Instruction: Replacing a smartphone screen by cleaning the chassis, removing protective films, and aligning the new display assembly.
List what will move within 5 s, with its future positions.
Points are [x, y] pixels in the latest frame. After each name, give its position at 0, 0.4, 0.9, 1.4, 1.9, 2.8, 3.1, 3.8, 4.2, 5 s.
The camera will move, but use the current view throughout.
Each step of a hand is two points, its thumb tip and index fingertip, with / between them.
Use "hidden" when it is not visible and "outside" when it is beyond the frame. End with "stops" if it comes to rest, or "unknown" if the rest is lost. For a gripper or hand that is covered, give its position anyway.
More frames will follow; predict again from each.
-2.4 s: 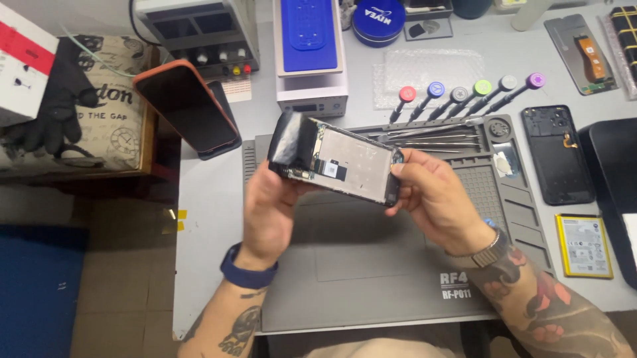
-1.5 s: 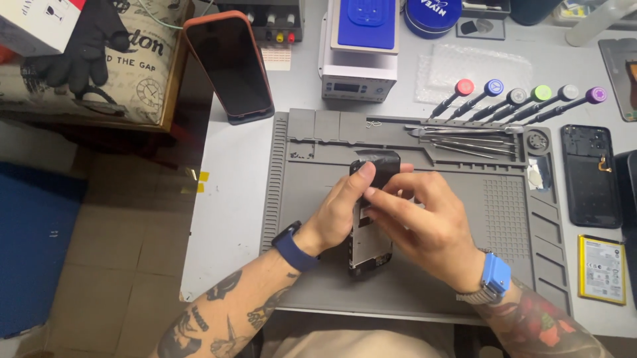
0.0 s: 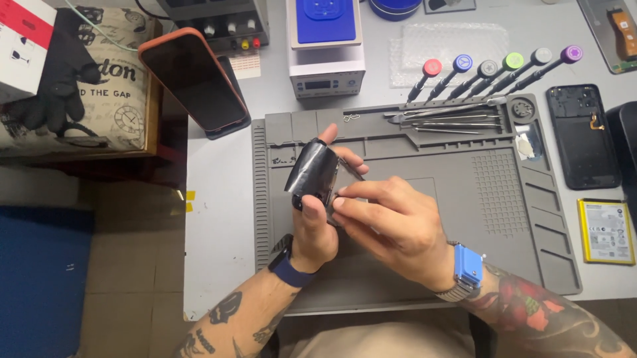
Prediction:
opened smartphone chassis with black flap: [324, 184] [328, 184] [328, 185] [329, 186] [330, 191] [338, 193] [336, 193] [340, 198] [364, 223] [380, 197]
left hand: [306, 201]/[332, 130] [312, 205]/[336, 133] [314, 205]/[337, 133] [315, 209]/[338, 135] [316, 220]/[340, 139] [299, 214]/[349, 142] [295, 215]/[348, 144] [284, 186]/[357, 136] [339, 159]/[403, 203] [370, 184]/[374, 173]
right hand: [341, 213]/[340, 207] [342, 214]/[341, 203] [345, 217]/[342, 207] [344, 217]/[339, 205] [347, 220]/[338, 209] [345, 226]/[341, 208] [347, 231]/[343, 208] [371, 217]/[369, 182] [375, 195]/[369, 164] [393, 161]/[395, 156]

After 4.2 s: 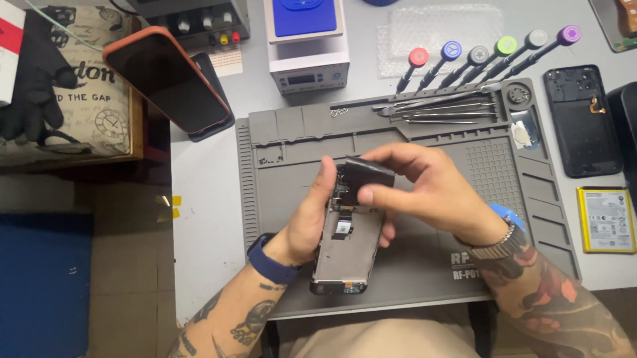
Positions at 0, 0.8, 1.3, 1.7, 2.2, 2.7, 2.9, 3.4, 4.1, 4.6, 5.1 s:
opened smartphone chassis with black flap: [352, 226] [369, 196] [368, 197] [382, 182] [377, 186] [372, 191] [371, 191] [374, 191] [372, 191] [376, 189] [361, 195]
left hand: [323, 159]/[393, 202] [358, 183]/[362, 171] [362, 187]/[361, 179] [356, 201]/[369, 160] [355, 193]/[365, 167] [355, 190]/[360, 180] [356, 188]/[359, 183] [360, 187]/[362, 181] [362, 187]/[359, 184] [352, 176]/[361, 185] [333, 154]/[396, 190]
right hand: [361, 197]/[356, 164] [380, 159]/[382, 153] [379, 165]/[380, 155] [394, 144]/[398, 134] [390, 148]/[394, 136] [384, 163]/[387, 145] [383, 165]/[389, 149] [386, 162]/[389, 146] [384, 164]/[387, 148] [386, 157]/[391, 142] [381, 151]/[394, 113]

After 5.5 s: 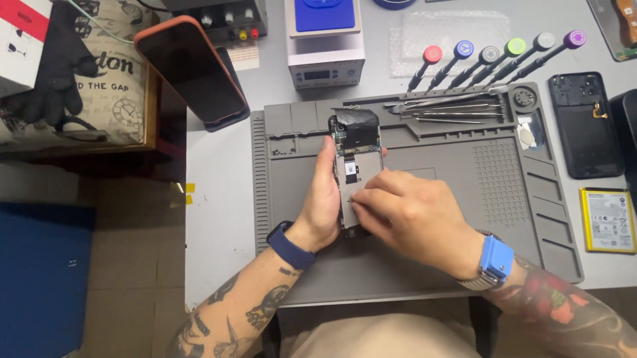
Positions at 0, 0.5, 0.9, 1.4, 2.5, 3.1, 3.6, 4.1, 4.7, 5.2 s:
opened smartphone chassis with black flap: [358, 173] [359, 173] [353, 169] [344, 162] [340, 165] [342, 163] stops
long metal tweezers: [455, 109] [455, 109] [455, 109] [455, 109] [455, 109] hidden hidden [467, 154] [437, 179] [414, 191]
left hand: [325, 140]/[382, 154] [327, 157]/[372, 157] [323, 143]/[346, 137] [308, 138]/[378, 160] [296, 142]/[365, 136] [302, 142]/[367, 135] [304, 140]/[370, 136] [305, 132]/[373, 138] stops
right hand: [358, 203]/[358, 202] [348, 207]/[364, 206] [347, 206]/[363, 199] [348, 231]/[345, 191] [430, 159]/[432, 157] [443, 113]/[450, 115] [412, 114]/[415, 115] [454, 154]/[460, 148] [385, 192]/[385, 179] [367, 198]/[378, 190]

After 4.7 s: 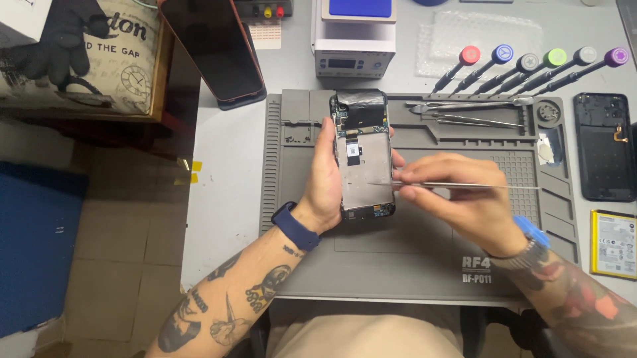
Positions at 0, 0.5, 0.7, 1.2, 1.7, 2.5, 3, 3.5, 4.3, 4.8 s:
long metal tweezers: [454, 185] [427, 193] [427, 193] [427, 194] [425, 194] [430, 190] [427, 195] [423, 195] [422, 191] [426, 184]
right hand: [402, 193]/[404, 180] [383, 197]/[395, 190] [382, 196]/[394, 189] [383, 197]/[393, 190] [383, 195]/[394, 192] [386, 191]/[399, 187] [383, 197]/[395, 190] [380, 196]/[390, 189] [382, 195]/[391, 189] [385, 189]/[397, 185]

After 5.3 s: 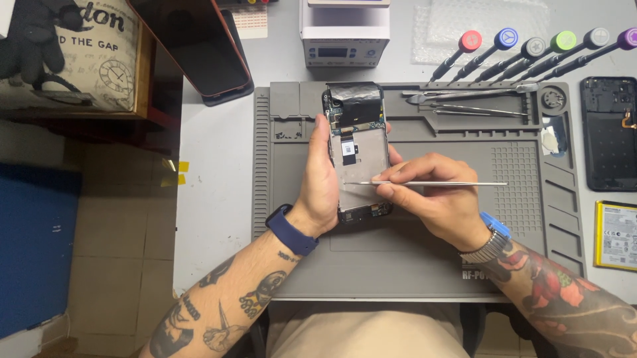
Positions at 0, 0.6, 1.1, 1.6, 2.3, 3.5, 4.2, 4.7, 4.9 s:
opened smartphone chassis with black flap: [357, 152] [308, 123] [302, 119] [305, 121] [308, 126] [379, 190] stops
long metal tweezers: [426, 183] [438, 165] [467, 159] [462, 167] [488, 177] [455, 201] [434, 196] stops
left hand: [319, 115]/[390, 131] [257, 100]/[335, 93] [248, 96]/[329, 86] [250, 96]/[331, 88] [254, 100]/[334, 92] [362, 137]/[413, 162] [389, 147]/[417, 192] stops
right hand: [383, 189]/[395, 182] [400, 171]/[410, 162] [419, 162]/[423, 163] [410, 165]/[409, 167] [473, 153]/[421, 162] [397, 212]/[405, 205] [392, 209]/[397, 203] stops

